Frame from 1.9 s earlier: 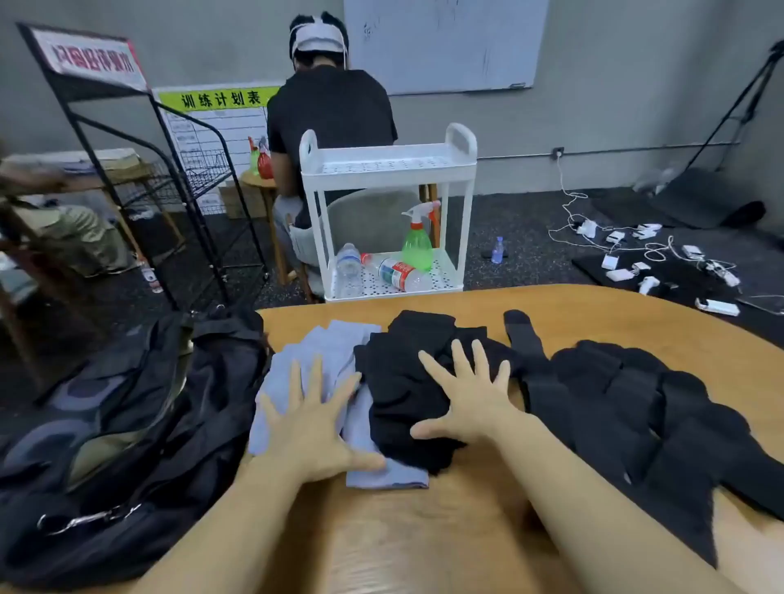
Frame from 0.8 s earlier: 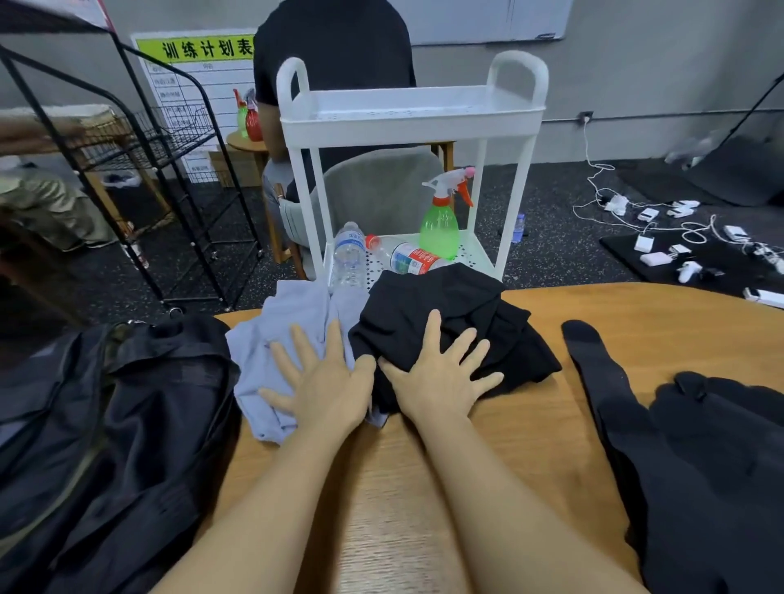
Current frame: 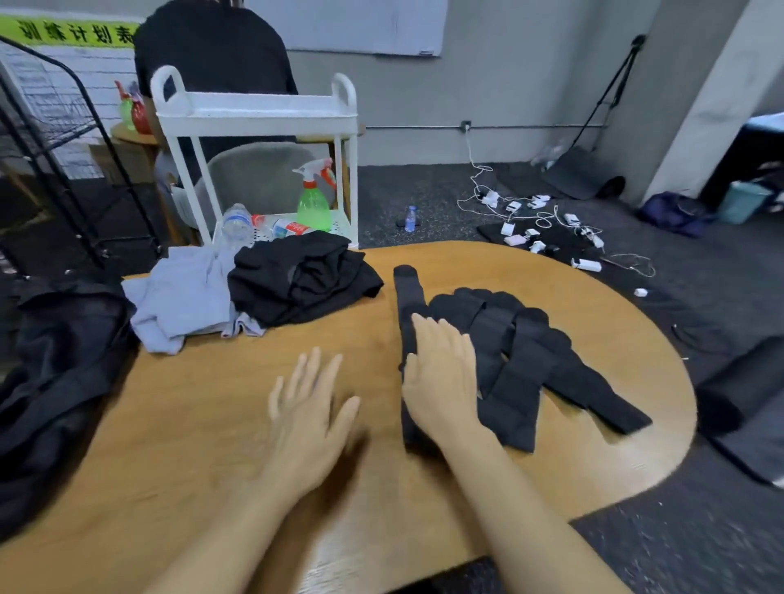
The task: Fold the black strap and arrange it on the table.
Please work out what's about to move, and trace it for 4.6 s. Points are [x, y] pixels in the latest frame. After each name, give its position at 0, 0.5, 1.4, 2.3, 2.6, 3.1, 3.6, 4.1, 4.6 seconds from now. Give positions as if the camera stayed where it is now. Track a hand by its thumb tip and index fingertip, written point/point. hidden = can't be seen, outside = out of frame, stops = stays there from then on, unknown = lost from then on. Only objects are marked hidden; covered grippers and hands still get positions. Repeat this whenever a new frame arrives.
black strap: [414, 367] [404, 391] [290, 465] [280, 462] [288, 441] [302, 425] [302, 422] [297, 417] [295, 397]
left hand: [351, 391]/[334, 346] [404, 445]/[410, 403] [304, 552]/[299, 499] [263, 537]/[265, 488] [288, 553]/[287, 466] [291, 470]/[285, 430] [307, 477]/[302, 452] [278, 498]/[297, 479] [287, 439]/[293, 422]
right hand: [408, 353]/[412, 308] [436, 386]/[425, 344] [310, 494]/[297, 474] [325, 408]/[296, 379] [326, 554]/[292, 484] [319, 462]/[321, 436] [320, 475]/[322, 452] [318, 491]/[311, 453] [314, 438]/[317, 421]

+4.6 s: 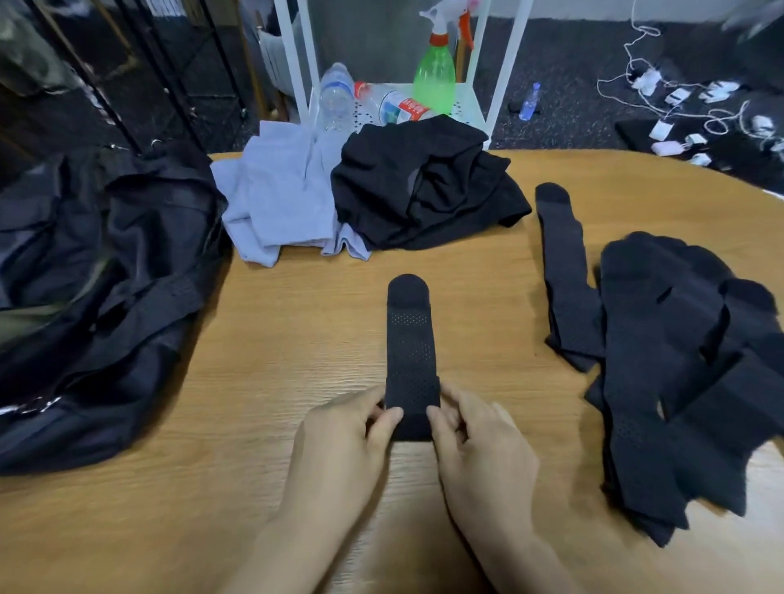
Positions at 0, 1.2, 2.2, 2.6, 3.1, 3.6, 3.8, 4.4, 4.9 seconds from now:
black strap: [412, 358] [405, 374] [396, 355] [398, 388] [398, 385] [390, 375] [392, 374] [334, 388] [179, 442]
left hand: [401, 410]/[409, 392] [392, 439]/[403, 402] [388, 400]/[390, 351] [404, 461]/[393, 414] [373, 420]/[375, 431] [379, 388]/[365, 357] [376, 392]/[379, 375] [288, 489]/[317, 440] [91, 565]/[127, 514]
right hand: [429, 411]/[434, 392] [436, 441]/[425, 406] [420, 397]/[419, 376] [416, 478]/[407, 417] [409, 416]/[418, 411] [405, 419]/[404, 399] [412, 414]/[409, 404] [349, 449]/[330, 414] [183, 545]/[145, 494]

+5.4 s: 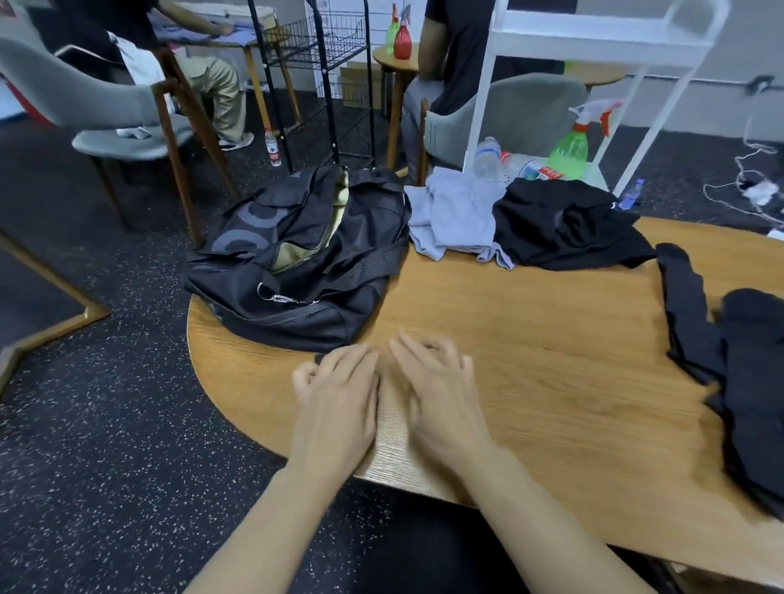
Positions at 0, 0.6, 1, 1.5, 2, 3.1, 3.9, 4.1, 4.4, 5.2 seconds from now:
black strap: [688, 312] [688, 312] [689, 313] [657, 345] [595, 409] [615, 398] [592, 372] [590, 371] [597, 385] [582, 362]
left hand: [369, 378]/[375, 364] [687, 349]/[699, 329] [709, 343]/[714, 311] [672, 384]/[671, 367] [588, 473]/[607, 445] [602, 513]/[631, 436] [582, 436]/[589, 412] [601, 450]/[590, 419] [604, 463]/[591, 435] [580, 383]/[564, 379]
right hand: [409, 376]/[385, 333] [778, 389]/[750, 365] [731, 372]/[749, 320] [729, 382]/[739, 335] [638, 435]/[612, 409] [687, 515]/[623, 433] [619, 426]/[624, 398] [619, 439]/[613, 415] [626, 465]/[606, 430] [619, 385]/[624, 382]

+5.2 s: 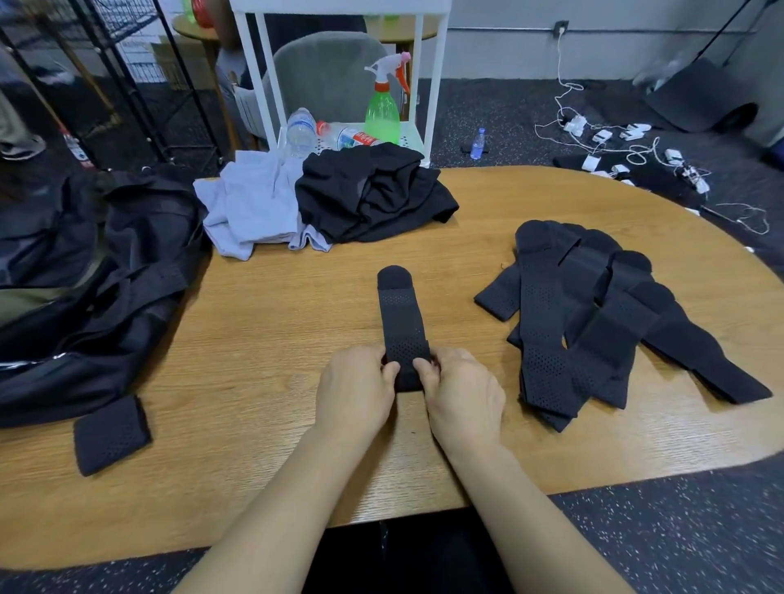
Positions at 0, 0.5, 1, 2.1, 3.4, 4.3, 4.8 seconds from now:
black strap: [403, 329] [399, 331] [395, 350] [388, 353] [381, 356] [287, 375] [171, 408]
left hand: [393, 355]/[384, 353] [400, 393]/[400, 358] [385, 387]/[388, 372] [396, 392]/[395, 344] [358, 349]/[355, 364] [276, 433]/[284, 404] [145, 463]/[154, 427]
right hand: [422, 348]/[434, 341] [422, 371]/[417, 365] [420, 382]/[416, 362] [416, 387]/[400, 357] [396, 338]/[407, 337] [319, 403]/[303, 384] [201, 448]/[188, 426]

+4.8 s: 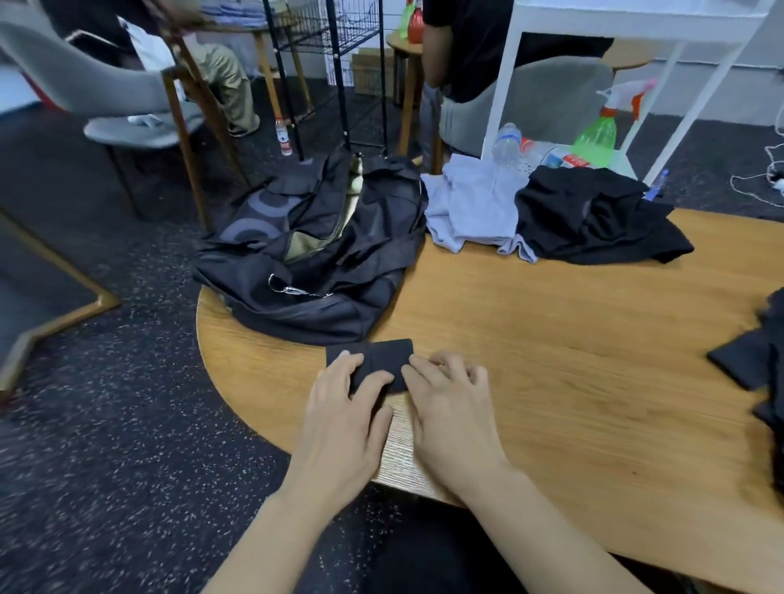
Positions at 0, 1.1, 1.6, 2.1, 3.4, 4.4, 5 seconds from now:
black strap: hidden outside outside [735, 419] [691, 401] [657, 368] [663, 383]
left hand: [386, 405]/[388, 377] outside outside [699, 475]/[708, 458] [648, 438]/[649, 410] [632, 414]/[634, 397] [648, 456]/[644, 445]
right hand: [418, 409]/[410, 386] outside outside outside [746, 391]/[697, 347] [665, 415]/[680, 402] [685, 470]/[661, 434]

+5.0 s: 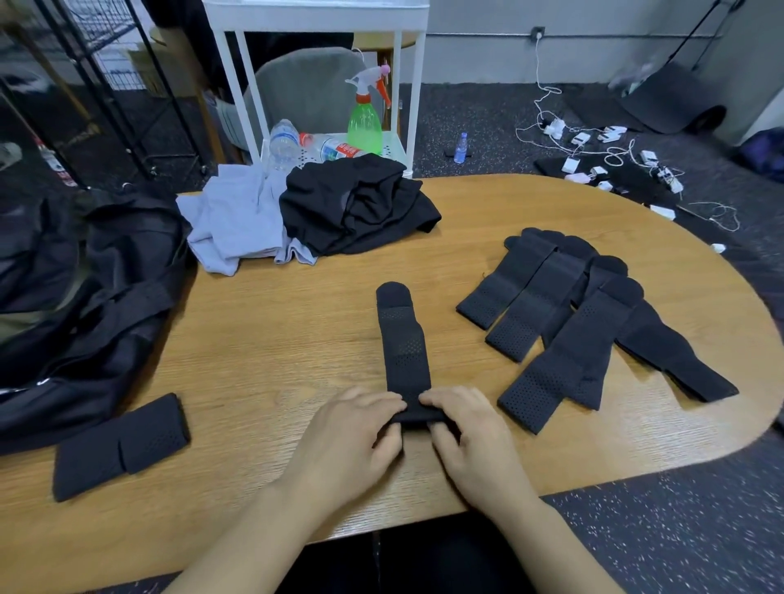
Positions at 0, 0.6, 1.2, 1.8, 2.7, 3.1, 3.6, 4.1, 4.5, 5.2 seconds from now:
black strap: [404, 355] [398, 344] [390, 348] [381, 355] [375, 346] [377, 371] [378, 373] [373, 369] [371, 369] [233, 394]
left hand: [399, 427]/[407, 413] [392, 379]/[388, 383] [402, 408]/[403, 365] [373, 387]/[378, 384] [361, 384]/[371, 361] [373, 414]/[375, 371] [363, 381]/[359, 398] [358, 363]/[347, 376] [354, 366]/[349, 378] [226, 430]/[228, 416]
right hand: [435, 423]/[418, 397] [420, 365]/[428, 346] [421, 398]/[417, 388] [403, 381]/[402, 373] [396, 386]/[390, 361] [395, 416]/[386, 376] [394, 368]/[399, 363] [389, 347]/[401, 351] [401, 352]/[405, 361] [272, 454]/[249, 405]

